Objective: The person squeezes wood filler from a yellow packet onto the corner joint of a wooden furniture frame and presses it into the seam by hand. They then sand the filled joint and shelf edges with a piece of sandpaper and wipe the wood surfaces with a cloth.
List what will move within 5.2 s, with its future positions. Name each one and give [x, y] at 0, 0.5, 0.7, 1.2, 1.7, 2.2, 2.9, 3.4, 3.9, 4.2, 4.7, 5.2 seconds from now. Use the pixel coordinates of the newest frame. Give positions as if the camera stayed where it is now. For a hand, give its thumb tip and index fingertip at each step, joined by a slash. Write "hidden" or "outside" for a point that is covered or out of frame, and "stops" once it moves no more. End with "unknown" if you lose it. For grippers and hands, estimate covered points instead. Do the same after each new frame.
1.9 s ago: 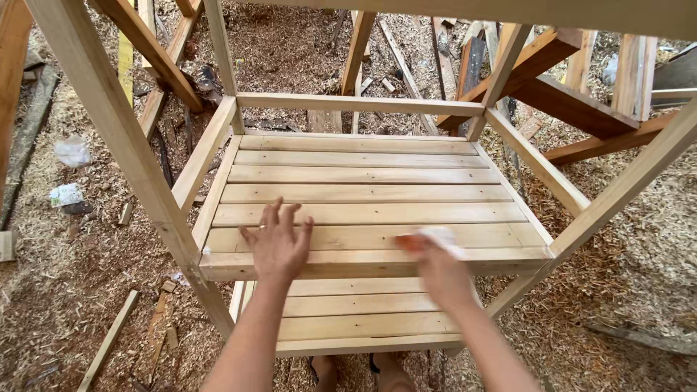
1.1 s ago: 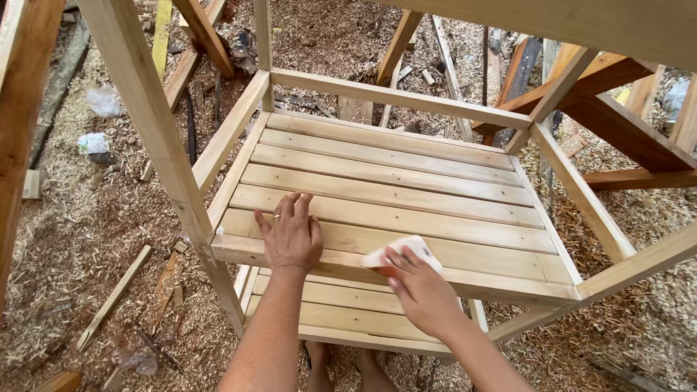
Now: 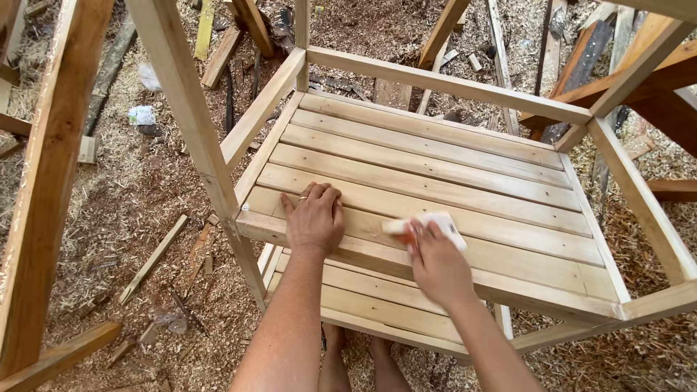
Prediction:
orange sandpaper with white backing: [428, 230] [432, 231] [423, 187] [415, 186] [419, 190] [417, 184] [387, 204] [393, 181] [387, 183] [534, 208] [435, 187] [371, 185]
left hand: [336, 202]/[337, 196] [336, 204]/[337, 198] [335, 206]/[336, 199] [334, 207]/[334, 199] [336, 203]/[337, 197] [334, 202]/[334, 197] [329, 205]/[328, 178] [330, 209]/[326, 169] [334, 213]/[329, 172] [338, 213]/[333, 173] [341, 200]/[327, 167] [342, 195]/[330, 161]
right hand: [412, 247]/[411, 227] [414, 248]/[416, 223] [406, 196]/[411, 181] [397, 196]/[400, 179] [402, 202]/[403, 184] [400, 197]/[404, 194] [371, 228]/[365, 210] [384, 199]/[378, 182] [363, 184]/[360, 173] [499, 207]/[496, 194] [420, 199]/[409, 182] [356, 200]/[346, 183]

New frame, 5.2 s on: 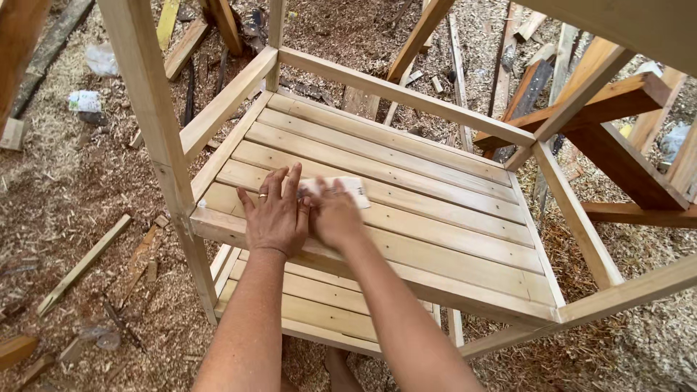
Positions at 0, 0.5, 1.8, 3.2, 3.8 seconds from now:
orange sandpaper with white backing: [335, 192] [500, 249] [510, 283] [519, 283] [525, 282]
left hand: [306, 199]/[296, 165] [335, 190]/[319, 160] [280, 193]/[285, 179] [288, 193]/[293, 168] [284, 196]/[289, 171]
right hand: [319, 206]/[311, 189] [475, 243]/[478, 228] [487, 266]/[491, 261] [489, 266]/[493, 270] [493, 267]/[489, 263]

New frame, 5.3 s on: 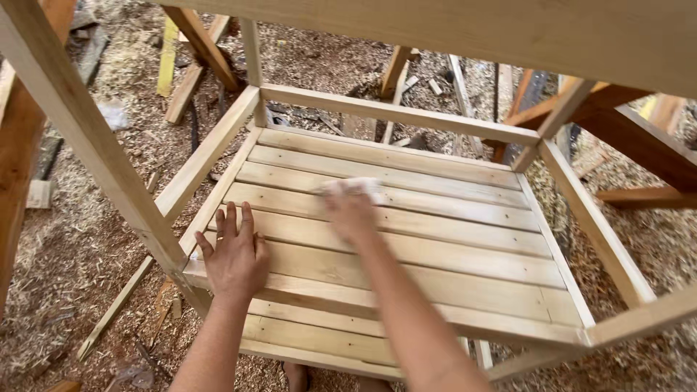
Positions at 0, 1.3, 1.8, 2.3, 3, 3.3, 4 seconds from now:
orange sandpaper with white backing: [354, 191] [453, 195] [465, 207] [308, 213] [310, 238] [333, 252] [363, 226]
left hand: [259, 238]/[244, 203] [277, 248]/[261, 225] [277, 247]/[261, 224] [283, 240]/[264, 206] [272, 214]/[263, 195] [345, 236]/[344, 227] [386, 247]/[387, 232]
right hand: [318, 198]/[327, 181] [422, 191]/[422, 178] [447, 217]/[437, 203] [288, 239]/[277, 220] [305, 247]/[307, 238] [365, 240]/[359, 235] [428, 247]/[430, 262]

